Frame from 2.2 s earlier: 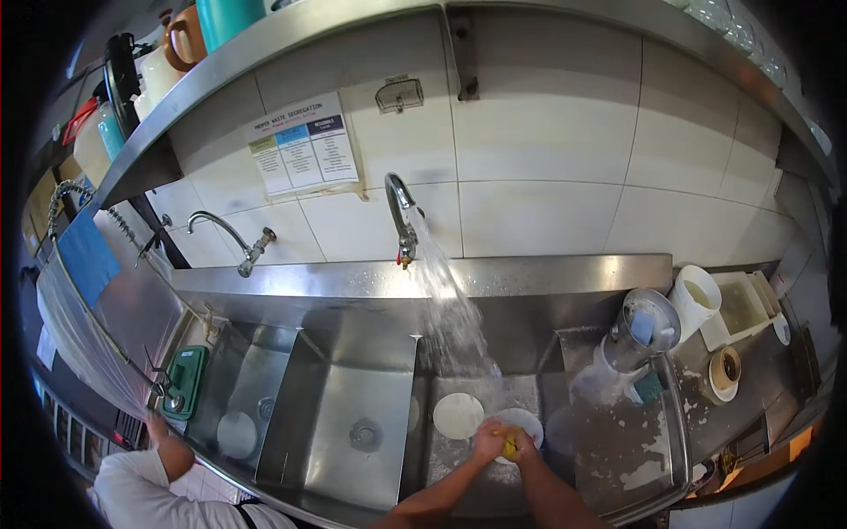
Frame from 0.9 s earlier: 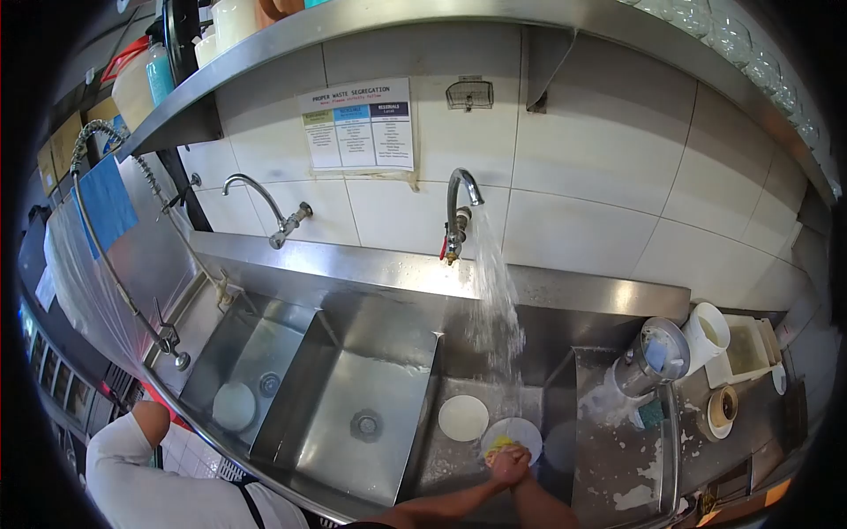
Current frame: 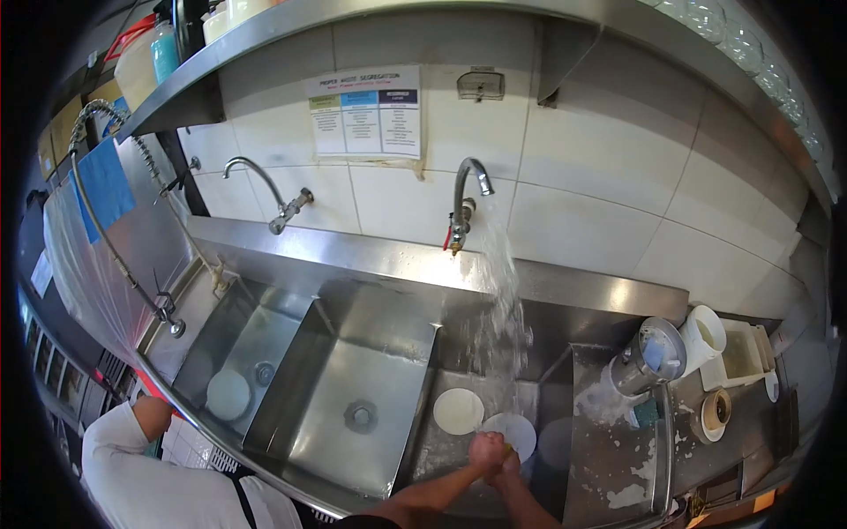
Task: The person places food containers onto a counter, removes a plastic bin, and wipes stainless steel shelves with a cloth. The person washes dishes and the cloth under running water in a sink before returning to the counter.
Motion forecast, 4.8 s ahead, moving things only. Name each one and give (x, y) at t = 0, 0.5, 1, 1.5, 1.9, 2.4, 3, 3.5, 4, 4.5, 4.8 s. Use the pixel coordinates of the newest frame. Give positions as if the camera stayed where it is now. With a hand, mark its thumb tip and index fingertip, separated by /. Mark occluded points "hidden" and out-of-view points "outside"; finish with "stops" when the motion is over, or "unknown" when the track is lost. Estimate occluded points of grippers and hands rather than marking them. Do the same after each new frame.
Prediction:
yellow cloth: (504, 452) (493, 426) (480, 465) (489, 439) (476, 453) (488, 439) (497, 452) (491, 422) (491, 446) (501, 469) (490, 466)
left hand: (513, 443)/(503, 442) (476, 407)/(487, 410) (481, 439)/(476, 448) (501, 430)/(498, 435) (462, 446)/(457, 435) (499, 466)/(501, 439) (502, 482)/(497, 474) (493, 415)/(504, 416) (500, 437)/(504, 437) (496, 488)/(495, 482) (483, 475)/(482, 467)
right hand: (505, 442)/(494, 442) (516, 412)/(498, 413) (489, 443)/(476, 443) (483, 456)/(507, 422) (484, 465)/(488, 447) (481, 447)/(486, 431) (526, 422)/(514, 427) (492, 439)/(509, 423) (496, 460)/(503, 442) (500, 478)/(498, 459) (494, 475)/(497, 466)

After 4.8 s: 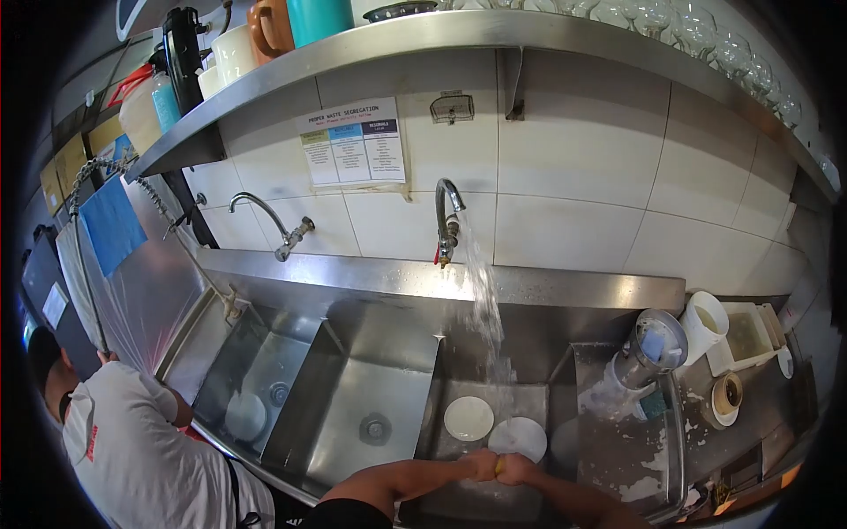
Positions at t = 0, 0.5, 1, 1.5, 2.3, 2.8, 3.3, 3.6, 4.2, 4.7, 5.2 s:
yellow cloth: (498, 467) (501, 456) (497, 433) (495, 428) (528, 451) (511, 466) (509, 466) (499, 461) (500, 429) (500, 445) (512, 454)
left hand: (491, 476)/(491, 469) (493, 466)/(501, 451) (510, 424)/(520, 421) (492, 416)/(503, 414) (524, 448)/(537, 454) (528, 471)/(530, 473) (511, 469)/(507, 452) (495, 476)/(500, 454) (496, 424)/(504, 419) (507, 444)/(512, 442) (529, 469)/(533, 455)
right hand: (502, 475)/(505, 467) (491, 465)/(494, 463) (510, 417)/(510, 425) (505, 441)/(521, 424) (549, 428)/(530, 418) (502, 460)/(500, 458) (519, 442)/(517, 440) (510, 440)/(507, 440) (499, 422)/(501, 413) (510, 451)/(522, 427) (505, 447)/(500, 441)

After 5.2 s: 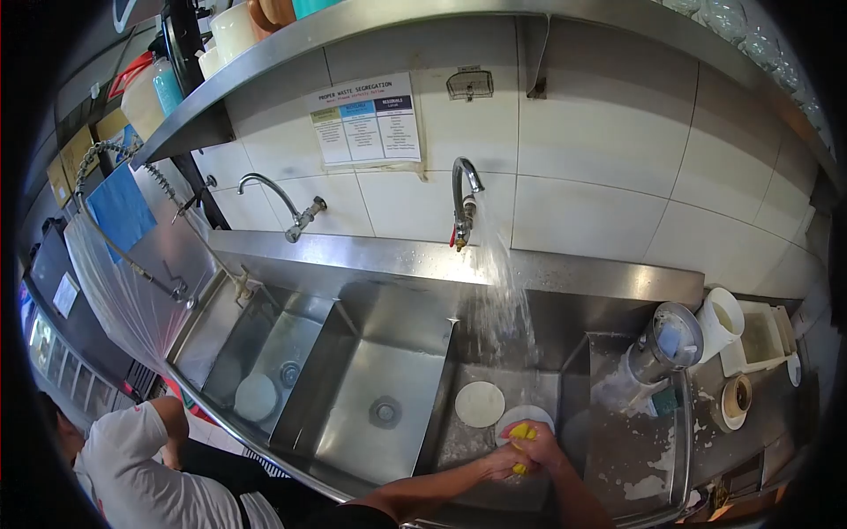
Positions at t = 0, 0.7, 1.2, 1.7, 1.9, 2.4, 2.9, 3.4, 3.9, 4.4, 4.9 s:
yellow cloth: (521, 446) (525, 448) (510, 484) (593, 488) outside outside outside outside hidden hidden hidden
left hand: (537, 463)/(542, 448) (527, 457)/(518, 451) (507, 481)/(511, 471) (470, 266)/(453, 238) (475, 268)/(474, 246) (559, 491)/(569, 482) unknown
right hand: (515, 439)/(510, 432) (550, 421)/(540, 432) (526, 459)/(520, 464) (624, 466)/(619, 472) (634, 526)/(627, 525) outside outside outside unknown

